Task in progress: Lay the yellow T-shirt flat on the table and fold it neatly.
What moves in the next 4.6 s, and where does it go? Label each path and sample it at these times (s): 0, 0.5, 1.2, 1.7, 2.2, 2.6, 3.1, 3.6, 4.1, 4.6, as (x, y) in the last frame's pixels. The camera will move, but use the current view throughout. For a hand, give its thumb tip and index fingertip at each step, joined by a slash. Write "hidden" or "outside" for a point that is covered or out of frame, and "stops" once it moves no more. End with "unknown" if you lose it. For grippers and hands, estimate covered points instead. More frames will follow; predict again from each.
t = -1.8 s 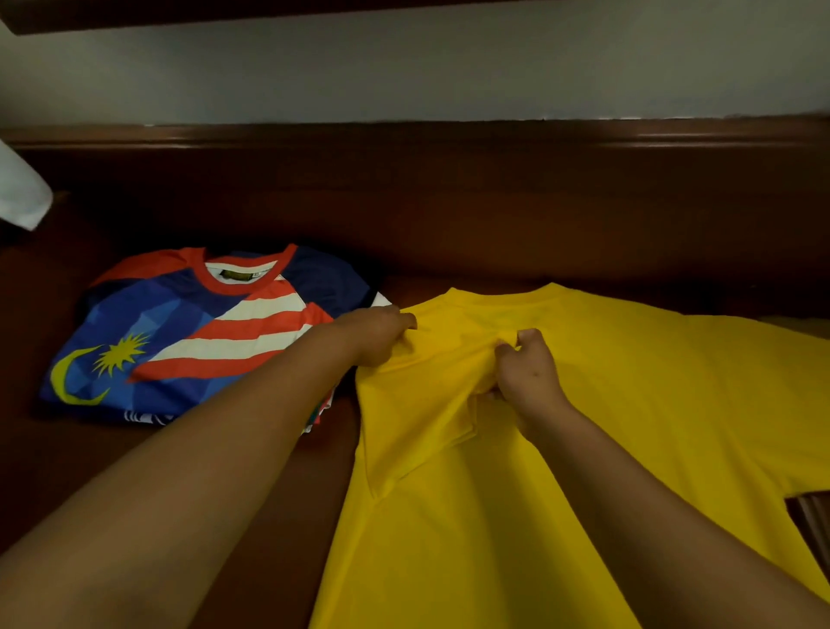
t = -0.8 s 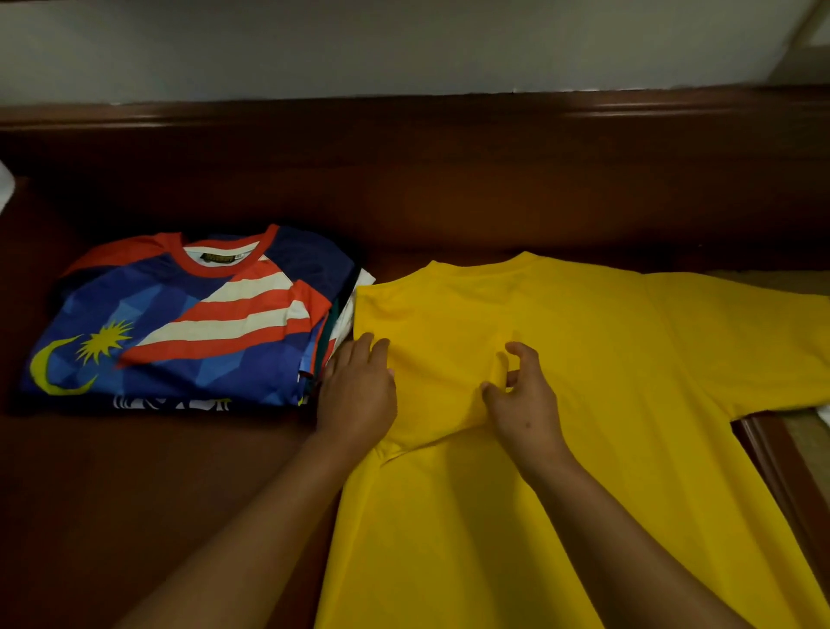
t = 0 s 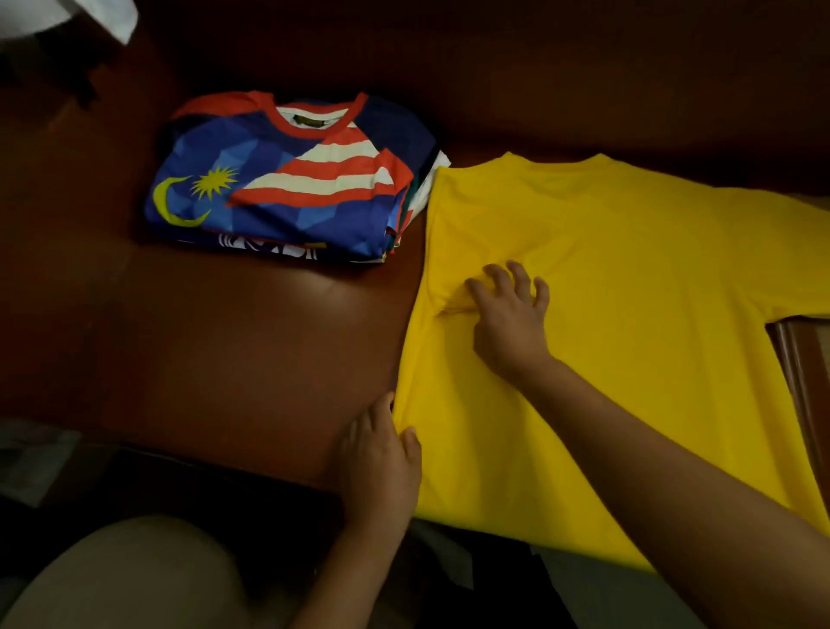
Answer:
yellow T-shirt: (590, 337) (602, 348) (613, 386) (635, 422) (637, 405) (651, 405) (636, 381) (631, 352) (606, 337) (611, 327)
left hand: (413, 431)/(392, 398) (412, 436)/(395, 411) (429, 529)/(421, 494) (447, 506)/(456, 487) (505, 359)/(505, 319) (505, 302)/(500, 301) (456, 358)/(459, 348) (453, 322)/(449, 300) (468, 209)/(459, 182) (496, 285)/(481, 262)
right hand: (490, 321)/(473, 285) (558, 279)/(556, 236) (459, 340)/(463, 320) (540, 487)/(535, 467) (480, 565)/(481, 554) (520, 599)/(515, 602) (560, 598)/(551, 568) (566, 313)/(568, 305) (581, 184)/(585, 180) (559, 258)/(580, 246)

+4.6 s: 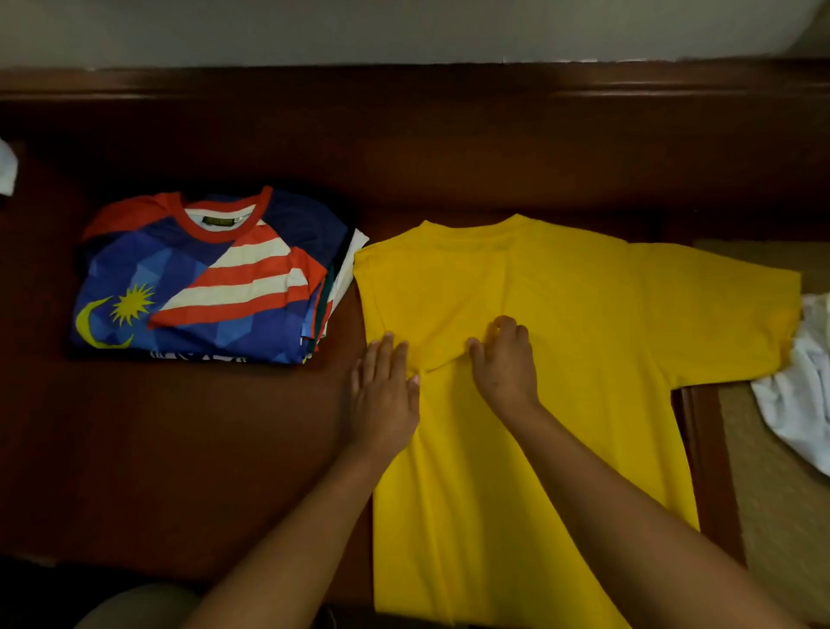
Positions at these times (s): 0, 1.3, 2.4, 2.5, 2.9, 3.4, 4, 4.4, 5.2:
yellow T-shirt: (525, 409) (521, 482) (554, 458) (561, 467) (508, 437) (512, 441) (549, 475) (528, 457) (504, 497)
left hand: (415, 376)/(403, 347) (416, 613)/(412, 562) (659, 421)/(665, 411) (663, 415)/(669, 407) (599, 395)/(619, 379) (591, 470)/(570, 434) (660, 445)/(675, 451) (521, 460)/(534, 464) (372, 622)/(377, 625)
right hand: (474, 339)/(497, 321) outside outside outside outside outside outside outside outside

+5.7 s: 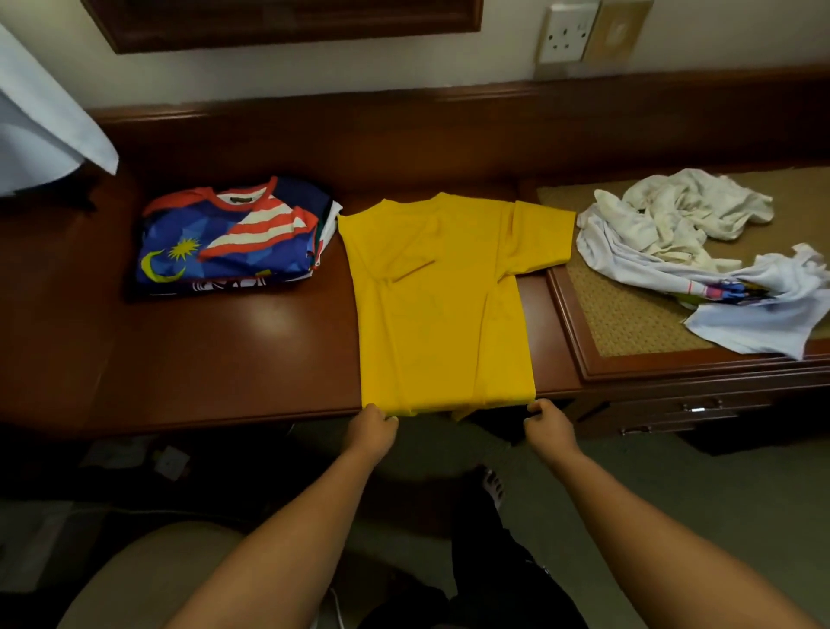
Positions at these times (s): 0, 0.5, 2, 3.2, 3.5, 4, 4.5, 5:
yellow T-shirt: (441, 298) (448, 303) (436, 288) (437, 283) (438, 287) (436, 280) (435, 293) (435, 293)
left hand: (393, 418)/(387, 427) (468, 301)/(469, 304) (424, 246)/(421, 250) (396, 228)/(395, 226) (395, 217)/(387, 220) (388, 218)/(380, 210) (467, 313)/(465, 317) (472, 299)/(470, 304)
right hand: (532, 422)/(528, 411) (552, 291)/(544, 287) (491, 235)/(482, 237) (488, 203)/(483, 205) (485, 203)/(476, 204) (486, 209)/(482, 204) (496, 290)/(497, 292) (498, 260)/(497, 253)

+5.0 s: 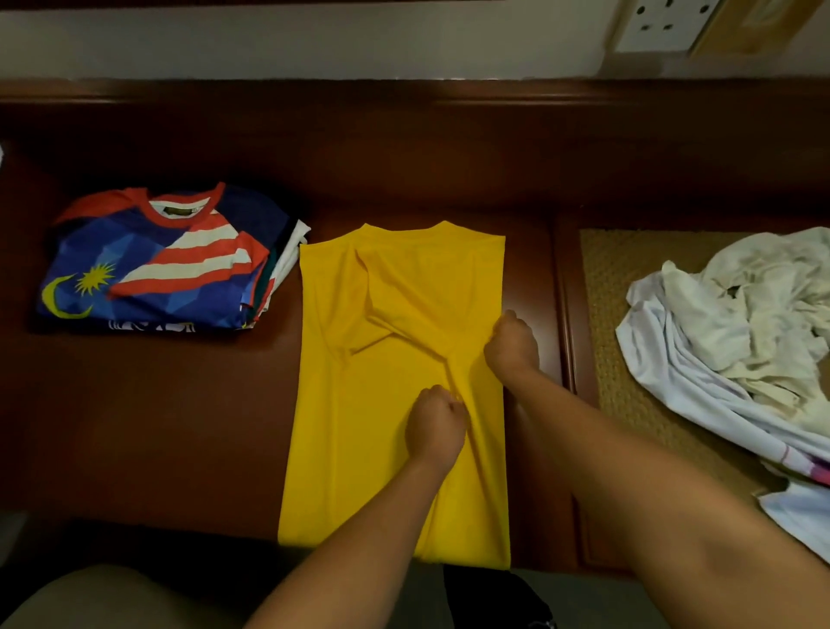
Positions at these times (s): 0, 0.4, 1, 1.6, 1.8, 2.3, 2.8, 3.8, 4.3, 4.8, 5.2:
yellow T-shirt: (402, 383) (402, 381) (395, 403) (400, 407) (391, 435) (385, 475) (364, 534) (371, 442) (385, 394) (388, 387) (389, 381)
left hand: (452, 398)/(449, 402) (431, 406)/(425, 408) (309, 576)/(314, 597) (305, 560)/(305, 560) (285, 580)/(287, 578) outside outside (276, 538)/(284, 527) (283, 418)/(289, 414) (308, 397)/(308, 399) (306, 375)/(307, 366)
right hand: (500, 341)/(502, 326) (498, 337)/(502, 328) (504, 552)/(493, 562) (464, 587)/(475, 565) (455, 624)/(465, 591) outside outside (489, 536)/(481, 515) (490, 411)/(502, 398) (473, 418)/(473, 417) (496, 398)/(493, 396)

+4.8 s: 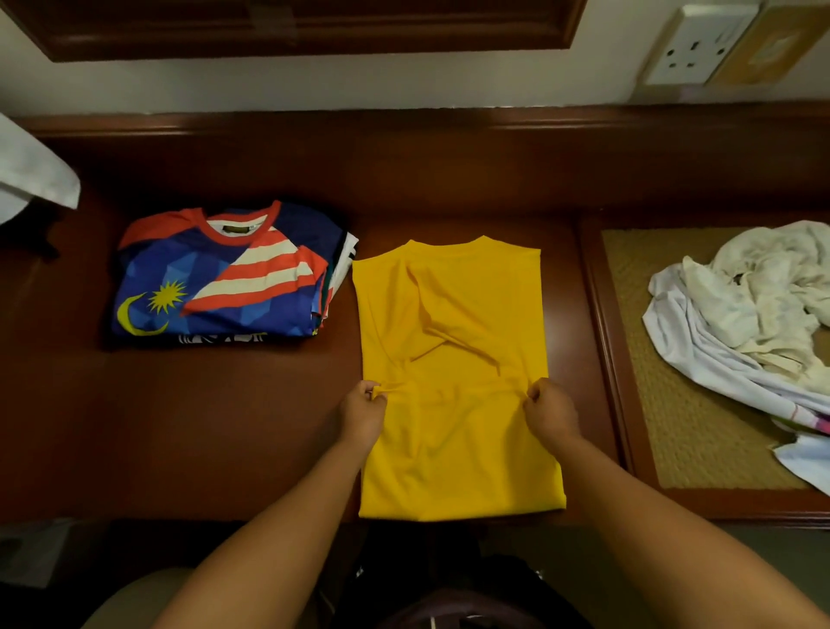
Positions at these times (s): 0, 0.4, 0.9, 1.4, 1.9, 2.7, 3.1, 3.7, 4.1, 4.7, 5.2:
yellow T-shirt: (454, 380) (456, 373) (456, 375) (457, 383) (460, 388) (465, 358) (458, 322) (454, 309) stops
left hand: (382, 393)/(384, 395) (382, 373)/(380, 366) (379, 479)/(369, 478) (362, 511)/(361, 519) (368, 506)/(366, 513) (349, 420)/(347, 403) (355, 314)/(361, 298) (376, 268)/(370, 253) (428, 303)/(413, 273) (416, 284)/(400, 261) (409, 331)/(394, 307)
right hand: (530, 402)/(530, 401) (551, 382)/(547, 381) (534, 452)/(542, 459) (553, 491)/(557, 501) (563, 500)/(572, 511) (586, 405)/(582, 407) (563, 290)/(555, 289) (527, 264)/(534, 243) (471, 294)/(480, 271) (466, 274)/(472, 253) (517, 315)/(551, 301)

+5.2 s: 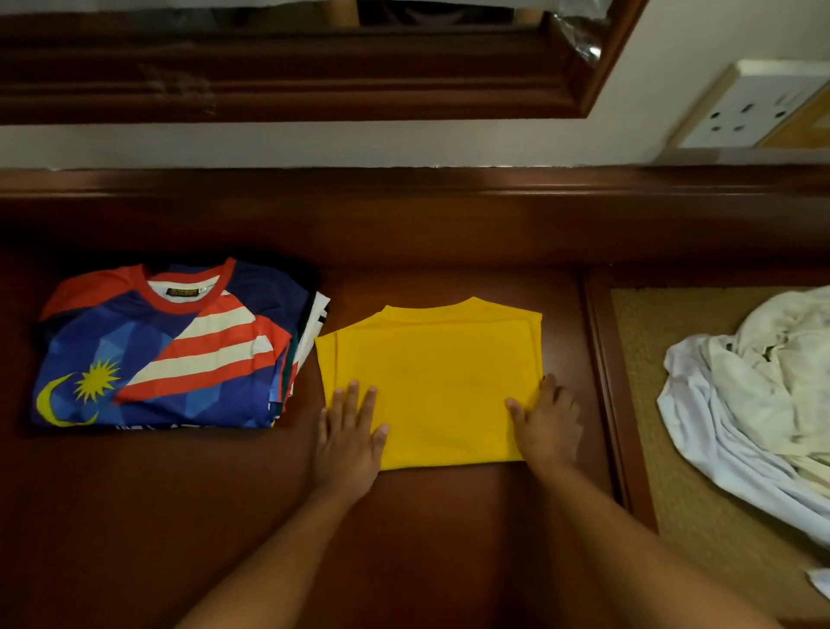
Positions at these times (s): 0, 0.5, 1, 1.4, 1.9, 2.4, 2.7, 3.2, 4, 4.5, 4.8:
yellow T-shirt: (434, 385) (436, 394) (415, 395) (493, 424) (459, 419) (451, 418) (447, 419) (447, 419) (450, 419) (450, 428) (461, 472)
left hand: (385, 422)/(369, 386) (443, 412)/(443, 394) (475, 373)/(479, 382) (516, 380)/(534, 378) (354, 406)/(357, 395) (337, 461)/(335, 464) (347, 453)/(320, 414) (367, 451)/(337, 407) (359, 437)/(329, 425) (360, 438)/(345, 428) (355, 464)/(323, 420)
right hand: (513, 398)/(551, 379) (521, 409)/(518, 384) (507, 444)/(494, 404) (537, 415)/(531, 403) (558, 410)/(558, 403) (549, 431)/(550, 416) (518, 432)/(543, 392) (487, 422)/(516, 380) (537, 431)/(565, 431) (540, 434)/(537, 412) (568, 470)/(560, 430)

